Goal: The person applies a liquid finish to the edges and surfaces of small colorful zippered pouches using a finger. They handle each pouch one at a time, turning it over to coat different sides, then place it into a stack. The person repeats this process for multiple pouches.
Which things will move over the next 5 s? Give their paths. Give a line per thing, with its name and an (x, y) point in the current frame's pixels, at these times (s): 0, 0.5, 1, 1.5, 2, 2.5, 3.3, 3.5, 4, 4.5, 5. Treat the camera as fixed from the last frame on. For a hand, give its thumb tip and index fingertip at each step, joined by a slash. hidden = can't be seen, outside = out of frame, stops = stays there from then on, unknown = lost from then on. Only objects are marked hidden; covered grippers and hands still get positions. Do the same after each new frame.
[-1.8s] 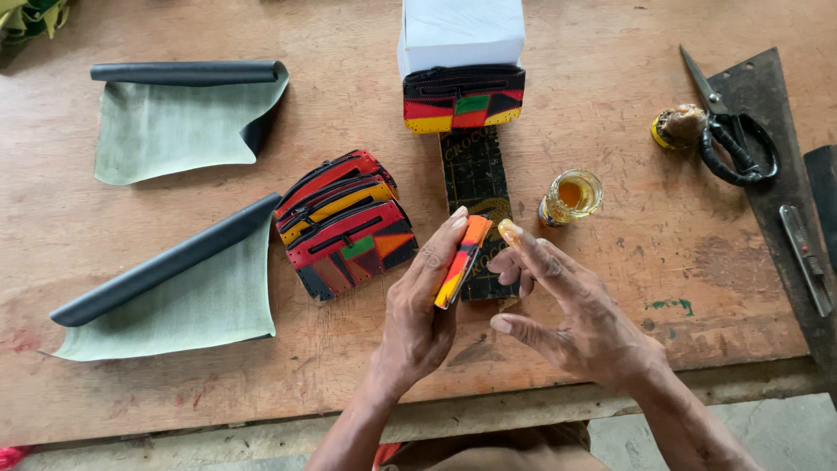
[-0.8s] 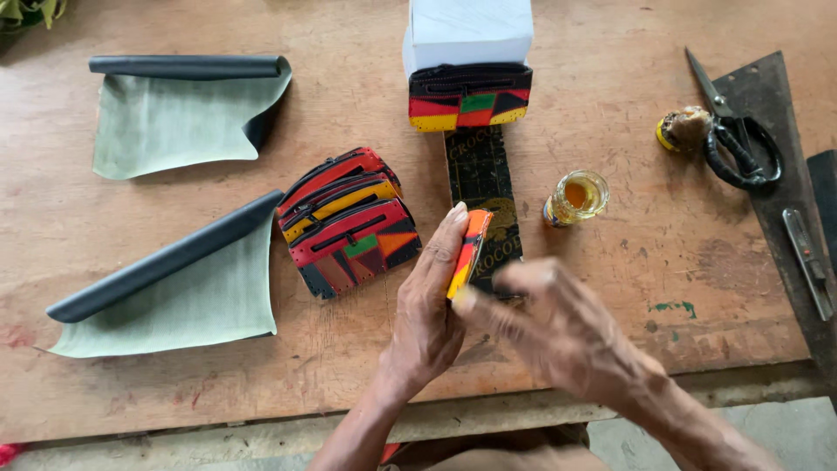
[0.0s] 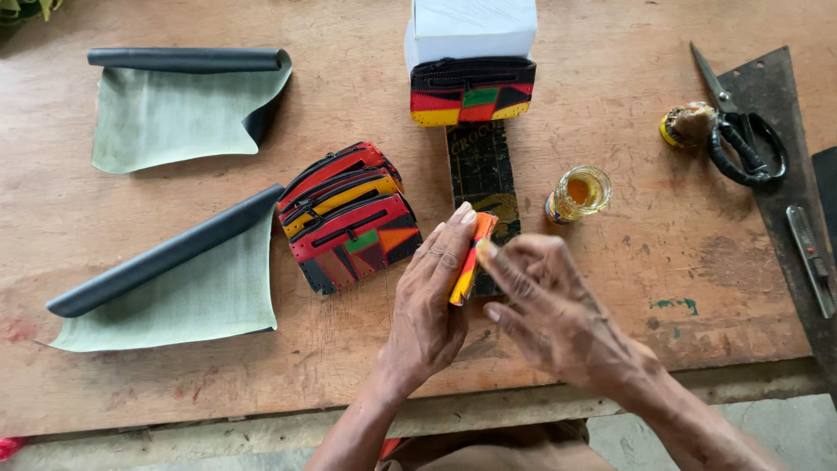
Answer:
orange patchwork zippered pouch: (472, 259) (446, 254) (441, 244) (443, 248) (447, 259) (421, 250) (416, 253) (412, 251) (406, 246) (397, 237) (393, 238)
left hand: (461, 282)/(466, 215) (447, 263)/(447, 214) (446, 255)/(448, 207) (449, 255)/(451, 210) (443, 266)/(458, 221) (449, 278)/(464, 235) (444, 281)/(458, 241) (446, 280)/(457, 239) (442, 273)/(454, 226) (430, 259)/(444, 206) (423, 253)/(436, 196)
right hand: (488, 320)/(485, 248) (617, 232)/(604, 202) (544, 265)/(542, 212) (481, 304)/(451, 266) (495, 280)/(477, 239) (519, 285)/(509, 240) (513, 299)/(499, 242) (519, 297)/(501, 258) (501, 309)/(490, 243) (513, 303)/(478, 262) (503, 320)/(467, 276)

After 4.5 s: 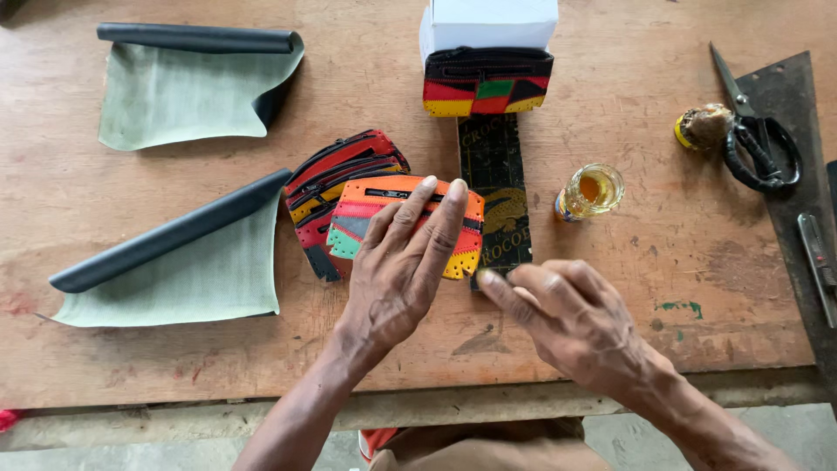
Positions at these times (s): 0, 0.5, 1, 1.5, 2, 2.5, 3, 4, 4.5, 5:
orange patchwork zippered pouch: (407, 226) (402, 227) (427, 243) (506, 225) (484, 247) (486, 239) (487, 237) (468, 259) (426, 235) (435, 229)
left hand: (438, 250)/(457, 196) (432, 243)/(449, 186) (445, 262)/(449, 196) (457, 308)/(446, 303) (518, 328)/(518, 300) (513, 312)/(510, 294) (495, 302)/(504, 297) (484, 282)/(487, 258) (448, 286)/(431, 243) (435, 263)/(420, 220)
right hand: (521, 298)/(488, 254) (510, 314)/(476, 269) (504, 311)/(518, 251) (556, 240)/(642, 145) (542, 265)/(582, 169) (548, 256)/(563, 174) (555, 252)/(560, 175) (533, 270)/(575, 173) (591, 234)/(593, 191) (650, 221)/(689, 170)

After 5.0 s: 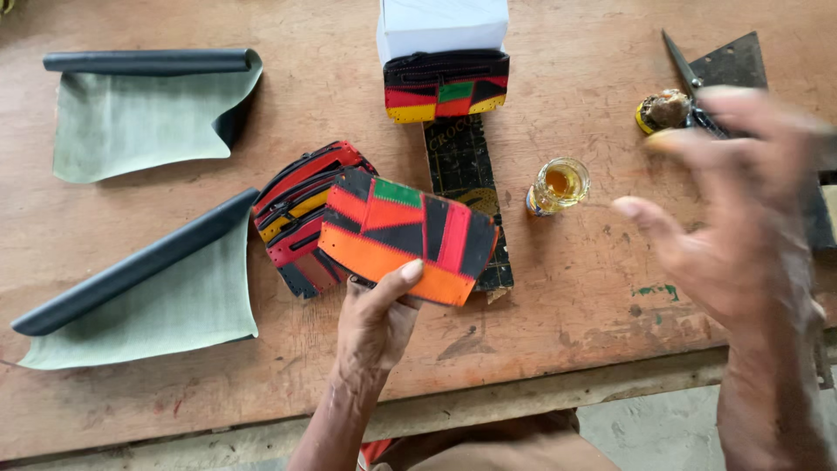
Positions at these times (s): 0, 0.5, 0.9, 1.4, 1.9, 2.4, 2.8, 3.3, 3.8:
orange patchwork zippered pouch: (407, 237) (410, 236) (408, 234) (406, 228) (403, 227) (405, 224) (401, 223) (396, 221) (407, 229)
left hand: (409, 271)/(392, 229) (423, 270)/(407, 239) (421, 266)/(395, 235) (417, 260)/(400, 239) (417, 253)/(404, 235) (419, 254)/(408, 237) (417, 251)/(405, 234) (411, 248)/(402, 232) (415, 260)/(405, 229)
right hand: (612, 214)/(644, 163) (519, 316)/(514, 228) (520, 318)/(515, 236) (505, 318)/(489, 270) (521, 281)/(490, 254) (510, 289)/(481, 274) (513, 288)/(479, 273) (510, 305)/(472, 285) (514, 294)/(514, 230)

